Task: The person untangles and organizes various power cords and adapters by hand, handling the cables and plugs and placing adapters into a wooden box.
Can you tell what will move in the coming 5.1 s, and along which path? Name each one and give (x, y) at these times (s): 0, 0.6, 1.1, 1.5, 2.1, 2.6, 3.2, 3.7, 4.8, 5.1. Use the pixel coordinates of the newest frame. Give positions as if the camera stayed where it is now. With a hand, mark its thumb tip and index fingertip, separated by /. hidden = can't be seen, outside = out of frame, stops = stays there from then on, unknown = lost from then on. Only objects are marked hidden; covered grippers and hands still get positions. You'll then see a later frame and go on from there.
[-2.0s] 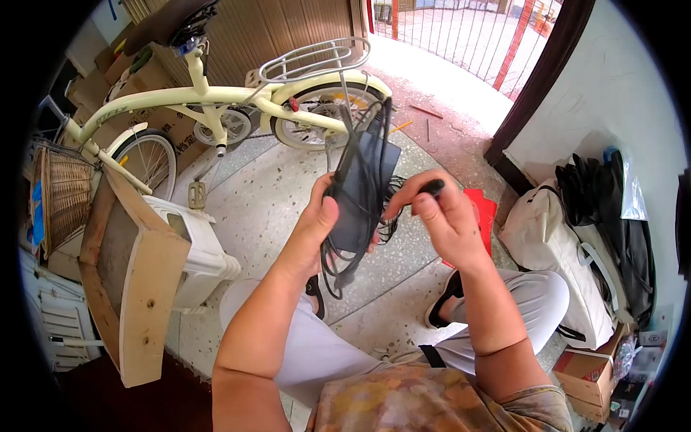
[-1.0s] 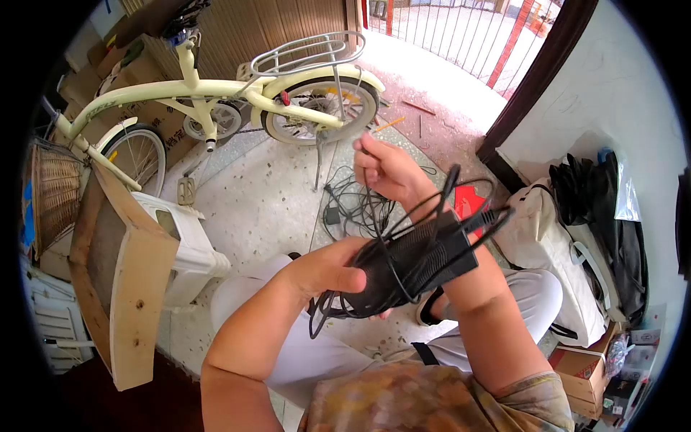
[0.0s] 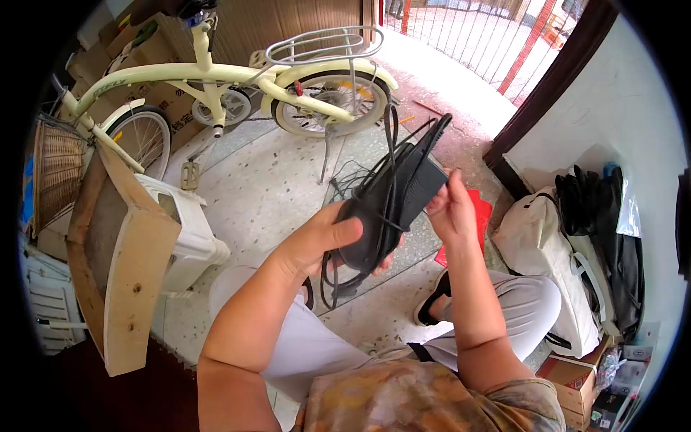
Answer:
black power brick with cord: (391, 205) (367, 186) (374, 192) (390, 196) (399, 195) (396, 197) (389, 190) (385, 187) (372, 193) (365, 199)
left hand: (354, 227)/(396, 223) (330, 165)/(373, 188) (341, 173)/(380, 189) (372, 213)/(377, 183) (396, 234)/(382, 179) (398, 235)/(385, 178) (380, 207)/(374, 172) (363, 187)/(380, 168) (360, 185)/(369, 172) (354, 187)/(366, 180)
right hand: (459, 171)/(446, 175) (405, 234)/(387, 205) (416, 214)/(395, 194) (417, 201)/(416, 186) (423, 207)/(419, 191) (418, 198)/(417, 179) (427, 194)/(420, 178) (434, 192)/(421, 176) (396, 203)/(403, 186) (387, 204)/(389, 189)

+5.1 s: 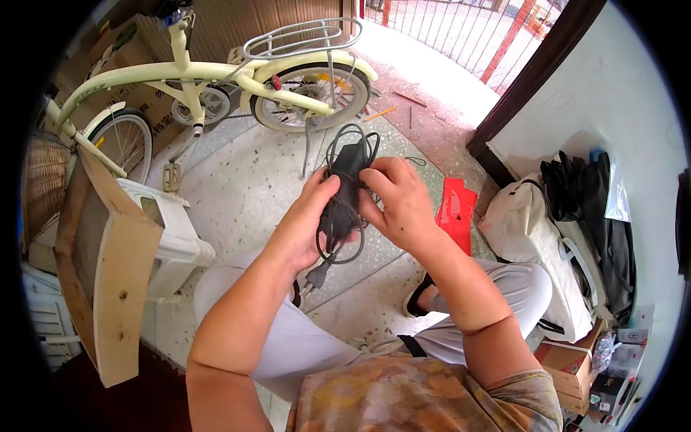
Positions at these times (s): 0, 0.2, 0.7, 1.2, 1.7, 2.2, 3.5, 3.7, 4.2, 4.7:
black power brick with cord: (343, 190) (344, 193) (347, 189) (343, 186) (345, 180) (343, 173) (98, 227) (96, 227) hidden hidden
left hand: (332, 178)/(344, 171) (334, 180)/(344, 172) (341, 182)/(338, 166) (332, 179)/(336, 166) (330, 176)/(336, 160) (330, 176)/(329, 153) (92, 207)/(93, 212) (99, 203)/(100, 209) (84, 203)/(69, 196) (351, 240)/(357, 234)
right hand: (366, 194)/(368, 179) (363, 191)/(365, 182) (366, 189)/(369, 181) (365, 183)/(373, 166) (365, 186)/(374, 163) (368, 182)/(364, 167) (474, 170)/(469, 162) (473, 174)/(467, 166) (424, 188)/(420, 194) (369, 215)/(369, 202)

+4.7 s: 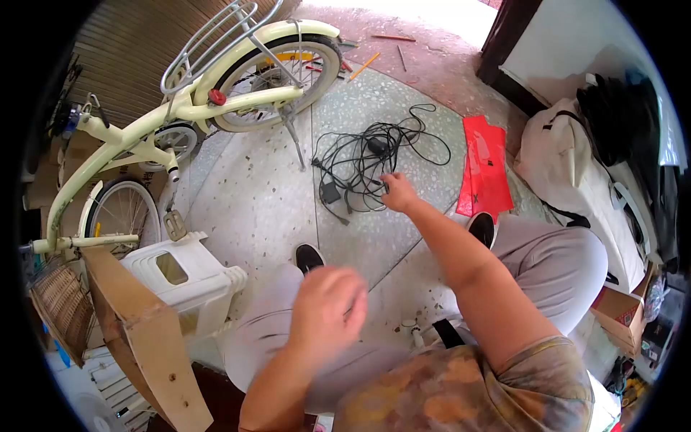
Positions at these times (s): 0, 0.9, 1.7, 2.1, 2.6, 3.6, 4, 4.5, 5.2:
thick black power cord: (365, 171) (383, 213) (375, 227) (364, 228) (342, 183) (303, 219) (293, 241) (275, 239) (311, 212)
tangle of thin black cables with small adapters: (373, 157) (385, 193) (386, 207) (372, 209) (359, 237) (366, 221) (374, 246) (353, 226) (386, 211)
left hand: (351, 290)/(355, 282) (372, 306)/(368, 290) (367, 305)/(357, 297) (347, 294)/(343, 276) (331, 256)/(327, 234) (248, 229)/(273, 231) (206, 248)/(240, 242) (174, 264)/(202, 263) (151, 269)/(159, 244)
right hand: (385, 196)/(381, 180) (391, 268)/(390, 265) (373, 219)/(373, 206) (368, 189)/(367, 197) (341, 62)/(312, 77) (379, 228)/(373, 224) (363, 278)/(351, 270) (357, 235)/(355, 233) (484, 107)/(467, 110)

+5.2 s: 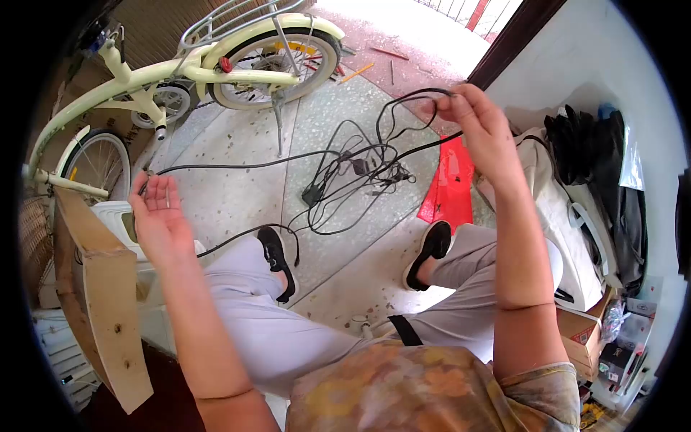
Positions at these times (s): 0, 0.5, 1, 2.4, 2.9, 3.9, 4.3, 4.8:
thick black power cord: (297, 158) (315, 174) (391, 170) (401, 97) (387, 86) (411, 84) (394, 112) (364, 139)
tangle of thin black cables with small adapters: (358, 176) (343, 189) (370, 182) (337, 202) (330, 187) (387, 179) (394, 177) (394, 171)
left hand: (129, 195)/(143, 174) (113, 209)/(121, 186) (152, 180)/(166, 170) (331, 185)/(333, 183) (308, 179)/(309, 180) (316, 170)/(335, 174) (318, 168)/(337, 174) (324, 166)/(342, 172)
right hand: (452, 98)/(439, 101) (553, 131)/(542, 122) (573, 111)/(561, 97) unknown

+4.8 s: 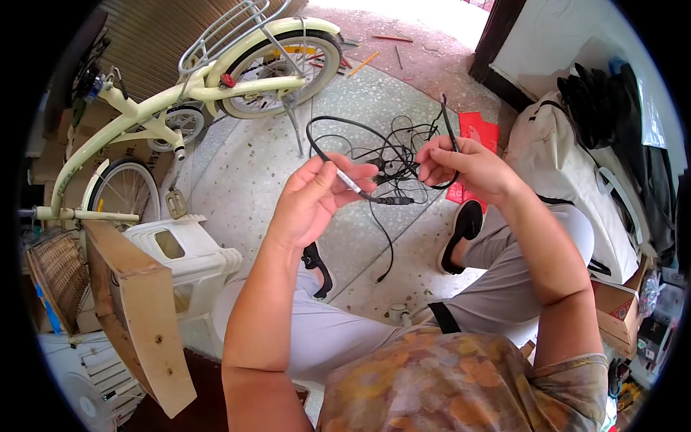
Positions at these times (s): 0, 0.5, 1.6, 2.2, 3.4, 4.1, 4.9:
thick black power cord: (367, 130) (368, 172) (362, 192) (357, 113) (368, 156) (334, 206) (275, 169)
tangle of thin black cables with small adapters: (399, 157) (399, 157) (399, 157) (399, 157) (413, 179) (389, 190) (374, 200)
left hand: (330, 163)/(349, 166) (304, 156)/(318, 156) (306, 156)/(318, 160) (241, 151)/(252, 139) (283, 161)/(295, 158) (355, 189)/(367, 196) (192, 159)/(208, 143)
right hand: (432, 153)/(423, 161) (419, 177)/(401, 189) (405, 195)/(404, 199) (462, 136)/(458, 143) (467, 149)/(425, 149) (407, 232)/(414, 217) (399, 228)/(399, 228)

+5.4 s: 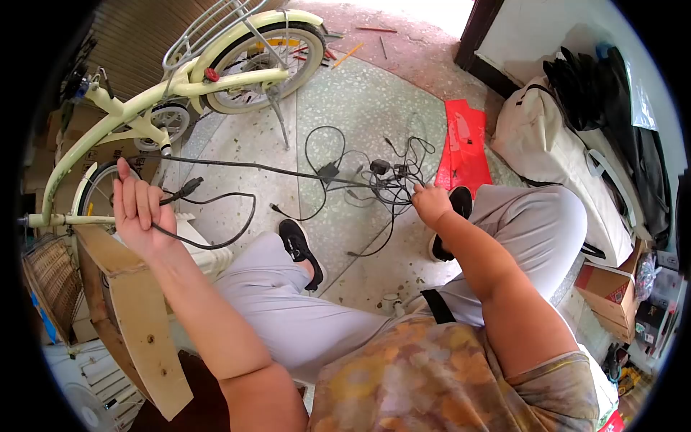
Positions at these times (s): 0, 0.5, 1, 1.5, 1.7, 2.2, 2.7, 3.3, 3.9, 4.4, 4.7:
thick black power cord: (254, 165) (263, 164) (286, 181) (357, 223) (379, 237) (370, 207) (342, 182) (354, 185) (370, 187) (362, 183) (356, 185)
tangle of thin black cables with small adapters: (387, 181) (385, 174) (407, 147) (412, 118) (404, 126) (358, 151) (329, 149) (334, 166) (346, 164) (342, 160) (333, 161)
left hand: (116, 182)/(123, 158) (109, 186)/(117, 170) (147, 239)/(165, 257) (318, 248)/(314, 251) (339, 249)/(346, 239) (357, 183)/(364, 191) (308, 169)/(335, 169) (328, 170)/(332, 174) (348, 178)/(347, 176) (331, 172)/(333, 167) (327, 165)/(323, 164)
right hand: (420, 204)/(420, 204) (407, 187)/(408, 179) (423, 156)/(439, 145) (452, 116)/(451, 100) (453, 111)/(445, 92) (400, 121)/(379, 103) (371, 221)/(347, 221) (431, 232)/(401, 222) (406, 145)/(405, 120) (404, 134)/(398, 105) (391, 153)/(377, 131)

